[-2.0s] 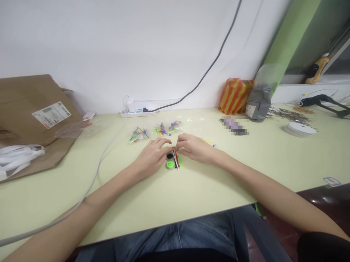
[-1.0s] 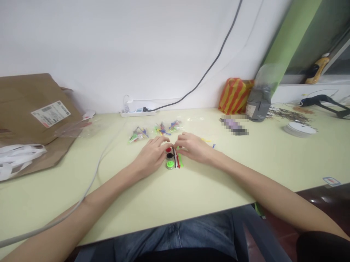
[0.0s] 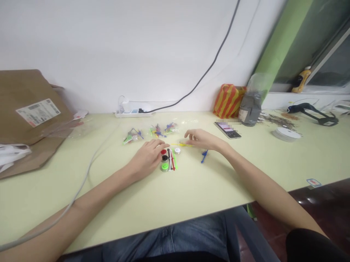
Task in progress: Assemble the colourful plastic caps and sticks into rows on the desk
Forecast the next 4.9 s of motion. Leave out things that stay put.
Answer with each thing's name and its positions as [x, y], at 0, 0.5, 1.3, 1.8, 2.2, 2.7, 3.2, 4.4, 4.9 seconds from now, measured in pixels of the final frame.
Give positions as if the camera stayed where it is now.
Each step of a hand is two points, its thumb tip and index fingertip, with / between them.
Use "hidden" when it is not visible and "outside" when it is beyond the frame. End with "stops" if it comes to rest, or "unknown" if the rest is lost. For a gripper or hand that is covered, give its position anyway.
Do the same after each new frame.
yellow plastic stick: [185, 145] [185, 141] [164, 148] [168, 143] [168, 142] [171, 151] [173, 145] [176, 152] [176, 157]
yellow round cap: [182, 144] [183, 140] [169, 149] [168, 146] [166, 150] [167, 154] [167, 150] stops
left hand: [160, 153]/[171, 149] [161, 153]/[169, 150] [167, 152]/[169, 146] [169, 153]/[168, 150] [166, 152]/[165, 152] [168, 159]/[165, 160] [169, 155]/[168, 151] stops
right hand: [188, 143]/[187, 141] [184, 141]/[181, 141] [164, 150]/[168, 148] [168, 151]/[165, 147] [164, 147]/[169, 150] [166, 152]/[170, 153] [169, 142]/[170, 148] [169, 144]/[177, 141] [170, 138]/[174, 149]

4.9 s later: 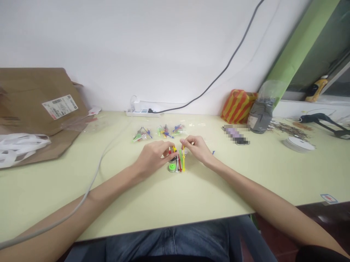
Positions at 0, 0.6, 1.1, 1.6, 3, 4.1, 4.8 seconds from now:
yellow round cap: [174, 149] [175, 150] [180, 147] [188, 158] stops
blue plastic stick: [213, 153] [213, 153] [213, 153] [213, 153] [192, 145] [178, 150] [181, 156]
blue round cap: hidden hidden hidden hidden [189, 140] [175, 150] [170, 150]
left hand: [176, 154]/[173, 150] [177, 155]/[174, 150] [177, 152]/[175, 140] [172, 149]/[174, 142] [173, 150]/[176, 143] [176, 155]/[174, 156] [174, 151]/[170, 154]
right hand: [179, 139]/[182, 150] [178, 142]/[179, 148] [182, 146]/[184, 149] [189, 159]/[191, 158] [188, 134]/[187, 138] [175, 148]/[180, 153] [180, 146]/[187, 154]

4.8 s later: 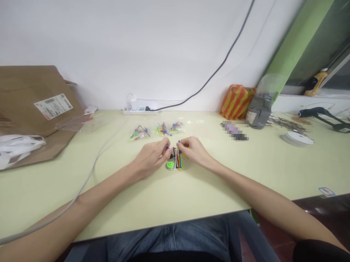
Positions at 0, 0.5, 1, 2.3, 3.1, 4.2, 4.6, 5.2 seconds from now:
blue plastic stick: [179, 154] [180, 157] [177, 166] [177, 168] [177, 160] [178, 156] stops
blue round cap: [167, 148] [168, 148] [171, 148] [171, 148] [171, 147] [174, 149] [191, 165] [199, 177]
left hand: [171, 149]/[167, 152] [172, 149]/[167, 151] [175, 151]/[170, 149] [175, 152]/[171, 149] [174, 151]/[171, 148] [178, 156]/[173, 145] [175, 152]/[174, 146] [171, 150]/[174, 143]
right hand: [177, 144]/[185, 152] [179, 147]/[185, 155] [177, 143]/[180, 152] [178, 165]/[175, 167] [179, 153]/[176, 158] [178, 148]/[177, 149] [189, 158]/[188, 158] [204, 190]/[205, 177]

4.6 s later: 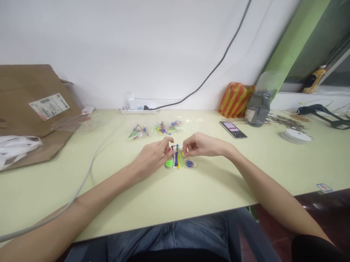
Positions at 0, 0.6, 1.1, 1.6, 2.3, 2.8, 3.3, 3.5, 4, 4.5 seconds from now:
blue round cap: [190, 164] [198, 176] [185, 169] [197, 164] [190, 161] [187, 160] stops
left hand: [174, 151]/[173, 145] [169, 149]/[172, 142] [170, 149]/[172, 142] [170, 149]/[173, 143] [170, 150]/[173, 143] [170, 150]/[173, 143] [170, 150]/[173, 143] [166, 148]/[172, 142] [159, 151]/[169, 140] [159, 151]/[169, 141]
right hand: [188, 157]/[187, 157] [203, 188]/[204, 176] [186, 178]/[188, 167] [195, 174]/[198, 165] [192, 169]/[200, 163] [192, 164]/[196, 161] [193, 156]/[193, 158] [193, 164]/[195, 160] [196, 141]/[193, 142] [195, 137]/[188, 126]

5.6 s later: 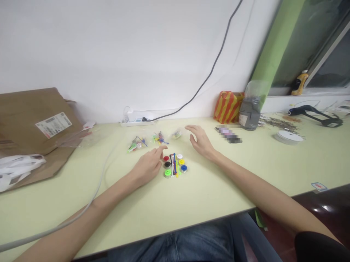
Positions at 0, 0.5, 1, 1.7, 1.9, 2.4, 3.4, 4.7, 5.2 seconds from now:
clear plastic bag: [183, 132] [184, 130] [197, 123] [199, 135] [195, 133] stops
yellow plastic stick: hidden hidden [181, 144] [181, 144] [181, 144] [181, 144] [181, 144] [162, 143] [167, 154]
yellow round cap: hidden hidden [180, 143] [180, 143] [180, 143] [180, 143] [180, 143] [168, 146] [167, 150]
left hand: [157, 162]/[167, 150] [159, 161]/[167, 150] [160, 161]/[167, 150] [160, 160]/[167, 149] [160, 160]/[167, 149] [160, 160]/[167, 150] [160, 160]/[168, 149] [165, 153]/[167, 144] [170, 159]/[167, 160]
right hand: [192, 136]/[184, 128] [194, 134]/[186, 119] [205, 124]/[206, 104] [210, 128]/[205, 130] [207, 128]/[201, 126] [201, 140]/[199, 140] [196, 138]/[193, 138] [173, 147]/[175, 151] [167, 157]/[167, 157]

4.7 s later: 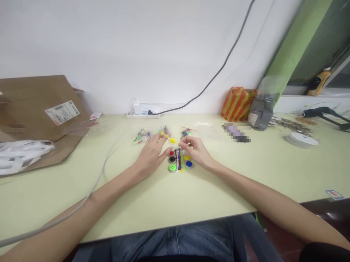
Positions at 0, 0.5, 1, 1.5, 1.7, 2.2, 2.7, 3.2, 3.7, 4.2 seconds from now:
yellow plastic stick: [167, 137] [172, 148] [175, 147] [177, 149] [178, 147] [188, 141] [196, 145] [195, 142] [204, 155] [202, 162]
yellow round cap: [173, 140] [173, 145] [173, 150] [173, 156] [175, 154] [185, 142] [194, 150] [192, 152] stops
left hand: [171, 148]/[173, 138] [175, 153]/[172, 155] [175, 154]/[173, 155] [176, 160]/[175, 158] [178, 158]/[174, 153] [175, 154]/[175, 141] [162, 154]/[159, 161] stops
right hand: [179, 142]/[180, 146] [173, 151]/[173, 152] [176, 151]/[178, 156] [177, 153]/[185, 157] [176, 151]/[177, 152] [184, 142]/[185, 142] [194, 150]/[195, 151] [192, 145]/[193, 145] [199, 150]/[200, 151] [200, 160]/[206, 159]

